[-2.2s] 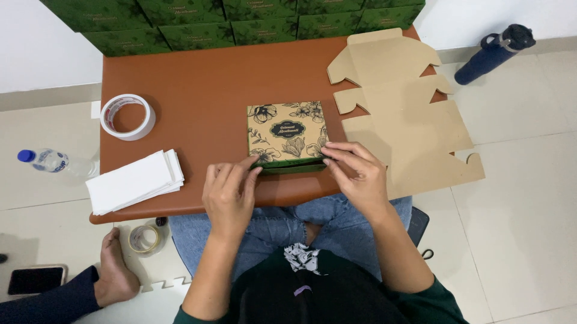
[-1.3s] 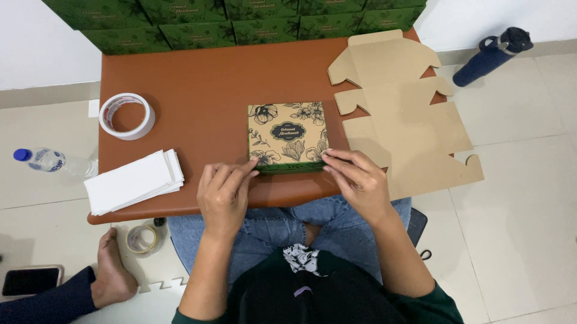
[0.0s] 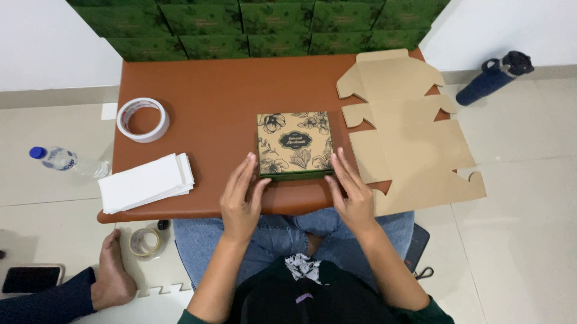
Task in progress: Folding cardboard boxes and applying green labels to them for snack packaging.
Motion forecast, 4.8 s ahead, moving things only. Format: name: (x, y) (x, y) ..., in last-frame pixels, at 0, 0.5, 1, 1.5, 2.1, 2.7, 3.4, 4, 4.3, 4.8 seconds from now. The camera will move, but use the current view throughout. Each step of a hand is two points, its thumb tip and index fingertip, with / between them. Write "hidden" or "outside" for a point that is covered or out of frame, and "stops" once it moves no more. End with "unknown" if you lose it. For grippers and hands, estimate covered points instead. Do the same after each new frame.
assembled green box with floral kraft lid: (294, 144) (283, 130) outside outside outside outside outside hidden hidden hidden
left hand: (267, 176)/(254, 155) (253, 167)/(242, 142) (103, 48)/outside outside outside outside (265, 127)/(247, 87) (298, 156)/(294, 131) (298, 157)/(301, 131) (299, 160)/(300, 134)
right hand: (329, 175)/(330, 154) (321, 166)/(327, 142) (225, 48)/outside outside outside outside (275, 102)/(282, 58) (306, 157)/(313, 131) stops

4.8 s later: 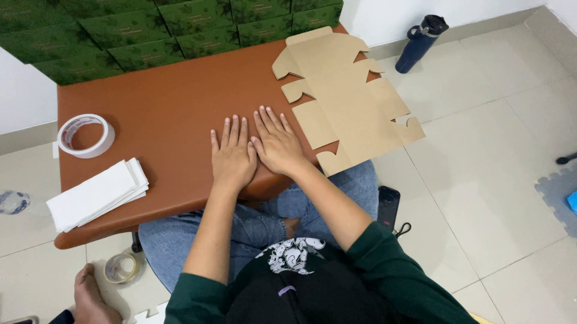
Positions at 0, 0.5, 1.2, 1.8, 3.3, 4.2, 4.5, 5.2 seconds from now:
flat kraft box blank with green printed side: (341, 97) (341, 97) (334, 97) (330, 99) (305, 101) (223, 139) stops
left hand: (250, 147)/(246, 122) (323, 166)/(317, 133) (350, 170)/(343, 137) (353, 150)/(337, 140) (283, 159)/(290, 150) (199, 217)/(201, 198) (198, 221)/(198, 202) (192, 195)/(174, 191)
right hand: (255, 140)/(256, 115) (346, 137)/(339, 115) (363, 164)/(359, 135) (363, 149)/(356, 137) (371, 132)/(408, 94) (348, 153)/(352, 126) (316, 178)/(312, 146) (274, 159)/(270, 145)

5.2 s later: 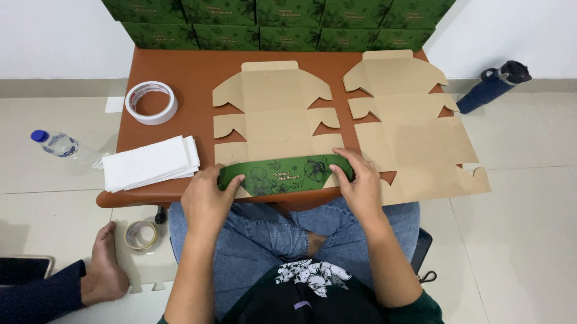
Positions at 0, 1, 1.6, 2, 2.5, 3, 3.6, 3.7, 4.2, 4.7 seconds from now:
flat kraft box blank with green printed side: (278, 131) (275, 124) (274, 129) (278, 129) (277, 129) (275, 134) (276, 149) (279, 150) (277, 132) (275, 129)
left hand: (242, 180)/(225, 171) (235, 171)/(229, 149) (237, 176)/(247, 161) (278, 191)/(271, 162) (302, 153)/(299, 129) (266, 166)/(259, 139) (221, 224)/(241, 199) (222, 211)/(235, 194) (230, 148)/(213, 127) (238, 153)/(212, 125)
right hand: (333, 167)/(333, 151) (231, 208)/(238, 164) (298, 201)/(317, 160) (298, 202)/(318, 161) (295, 203)/(315, 160) (306, 196)/(315, 162) (353, 195)/(339, 179) (361, 190)/(345, 176) (327, 128)/(333, 100) (319, 118)/(327, 91)

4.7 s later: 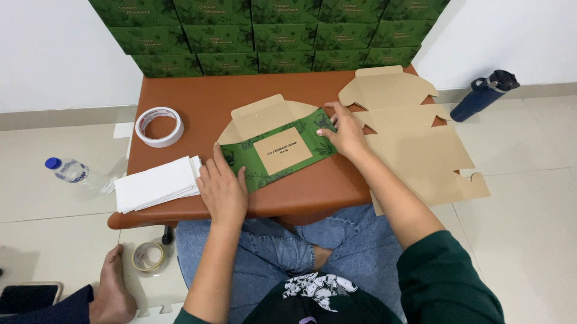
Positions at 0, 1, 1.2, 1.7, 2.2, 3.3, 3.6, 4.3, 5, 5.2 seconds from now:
flat kraft box blank with green printed side: (278, 146) (279, 144) (279, 146) (278, 145) (276, 146) (277, 157) (274, 162) (297, 160) stops
left hand: (244, 171)/(218, 145) (229, 176)/(223, 147) (228, 179)/(224, 149) (233, 173)/(213, 144) (229, 179)/(227, 152) (264, 227)/(261, 200) (248, 210)/(254, 186) (255, 197)/(250, 177) (243, 179)/(218, 154) (230, 171)/(213, 141)
right hand: (320, 134)/(326, 107) (266, 153)/(266, 131) (306, 133)/(315, 115) (239, 161)/(243, 139) (292, 139)/(298, 119) (273, 169)/(297, 149) (258, 184)/(274, 144) (358, 163)/(346, 143) (355, 186)/(316, 178) (352, 186)/(315, 179)

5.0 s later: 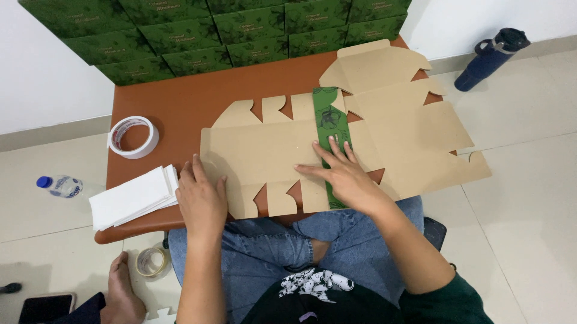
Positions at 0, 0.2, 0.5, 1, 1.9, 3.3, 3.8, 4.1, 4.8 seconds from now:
flat kraft box blank with green printed side: (278, 153) (278, 151) (291, 147) (309, 148) (308, 148) (271, 151) (268, 155) (272, 153) (260, 149)
left hand: (224, 179)/(195, 156) (207, 172)/(184, 144) (248, 166)/(220, 125) (322, 171)/(317, 133) (304, 129)/(285, 105) (289, 182)/(270, 150) (304, 164)/(284, 134) (301, 175)/(291, 142) (195, 172)/(179, 136)
right hand: (342, 174)/(300, 170) (338, 174)/(299, 170) (337, 173)/(298, 169) (346, 166)/(337, 120) (339, 165)/(320, 146) (303, 161)/(292, 144) (316, 165)/(302, 133) (320, 163)/(307, 139) (295, 194)/(308, 149)

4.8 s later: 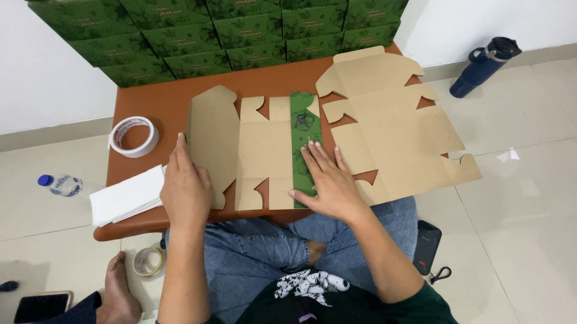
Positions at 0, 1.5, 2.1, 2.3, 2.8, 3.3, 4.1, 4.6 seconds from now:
flat kraft box blank with green printed side: (257, 150) (255, 150) (249, 150) (242, 146) (242, 146) (256, 145) stops
left hand: (194, 171)/(179, 136) (228, 170)/(200, 150) (241, 186)/(222, 157) (259, 189)/(251, 161) (270, 189)/(266, 163) (270, 189)/(267, 165) (270, 188)/(266, 164) (331, 180)/(331, 153)
right hand: (290, 195)/(304, 151) (289, 193)/(304, 152) (286, 191)/(298, 151) (285, 184)/(285, 144) (295, 171)/(287, 151) (362, 169)/(342, 155) (340, 156)/(349, 132) (339, 154)/(335, 152)

